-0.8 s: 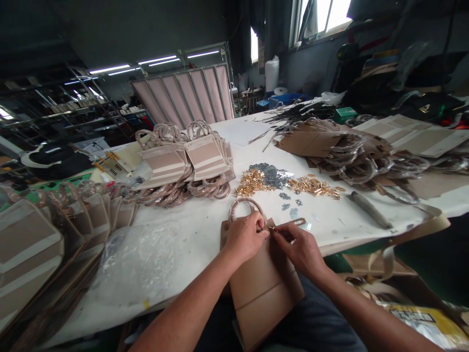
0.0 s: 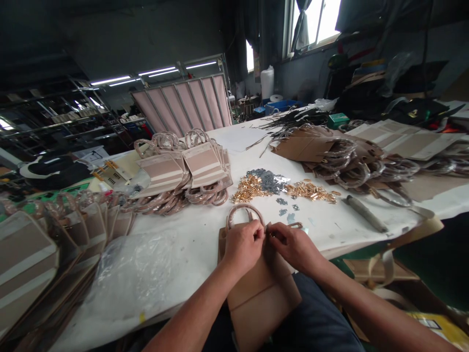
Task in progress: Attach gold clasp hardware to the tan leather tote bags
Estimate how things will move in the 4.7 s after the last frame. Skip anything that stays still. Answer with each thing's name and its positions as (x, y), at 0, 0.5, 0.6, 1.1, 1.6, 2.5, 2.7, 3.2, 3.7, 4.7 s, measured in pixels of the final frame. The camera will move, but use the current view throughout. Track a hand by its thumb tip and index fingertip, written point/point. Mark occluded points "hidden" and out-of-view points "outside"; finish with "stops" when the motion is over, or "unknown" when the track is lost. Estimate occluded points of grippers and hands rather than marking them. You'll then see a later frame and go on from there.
tan leather tote panel with handle: (262, 282) (254, 280) (251, 277) (245, 259) (246, 285) stops
gold clasp: hidden hidden hidden hidden (261, 209) (244, 257) (245, 257) (244, 260) (244, 259) (242, 254)
left hand: (259, 236)/(260, 240) (255, 242)/(256, 248) (252, 240)/(253, 245) (236, 235)/(241, 229) (243, 254)/(246, 254) (246, 260)/(245, 256) (247, 260)/(246, 256) (248, 263)/(247, 259) (249, 264)/(245, 258) (242, 257)/(242, 249)
right hand: (275, 239)/(268, 232) (263, 245)/(268, 242) (259, 245)/(265, 242) (267, 196)/(266, 192) (261, 209)/(263, 214) (245, 259)/(247, 260) (247, 258)/(250, 261) (244, 265)/(249, 266) (245, 258)/(247, 260) (243, 259)/(241, 256)

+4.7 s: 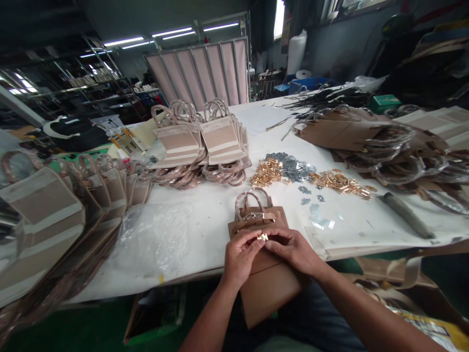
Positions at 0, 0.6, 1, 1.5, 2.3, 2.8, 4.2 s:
tan leather tote panel with handle: (266, 267) (266, 268) (264, 268) (266, 263) (263, 258) stops
gold clasp: (263, 237) (270, 239) (265, 238) (262, 219) (258, 218) (256, 216) (254, 220)
left hand: (263, 240)/(262, 232) (241, 239)/(233, 223) (242, 229)/(228, 218) (245, 220)/(246, 217) (234, 217)/(243, 213) stops
right hand: (267, 242)/(262, 238) (268, 240)/(271, 243) (265, 246)/(270, 249) (264, 223)/(264, 223) (262, 219)/(256, 219) (260, 217)/(254, 215) (256, 220)/(253, 222)

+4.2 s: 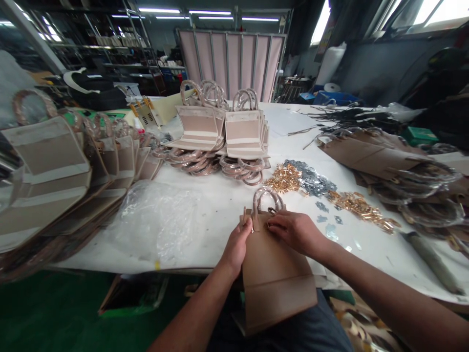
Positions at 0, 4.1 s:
tan leather tote panel with handle: (276, 267) (243, 136)
left hand: (252, 219)/(259, 216) (302, 267)/(294, 249)
right hand: (272, 225)/(269, 228) (297, 201)/(297, 197)

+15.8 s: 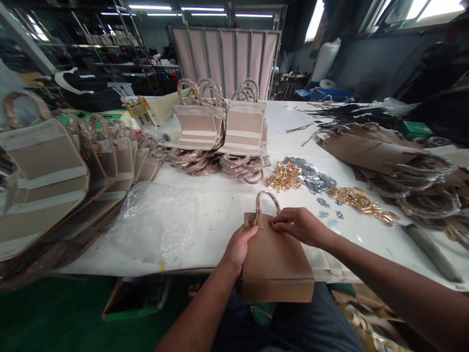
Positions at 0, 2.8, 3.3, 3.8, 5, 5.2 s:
tan leather tote panel with handle: (276, 257) hidden hidden (269, 257) (281, 246) (283, 250)

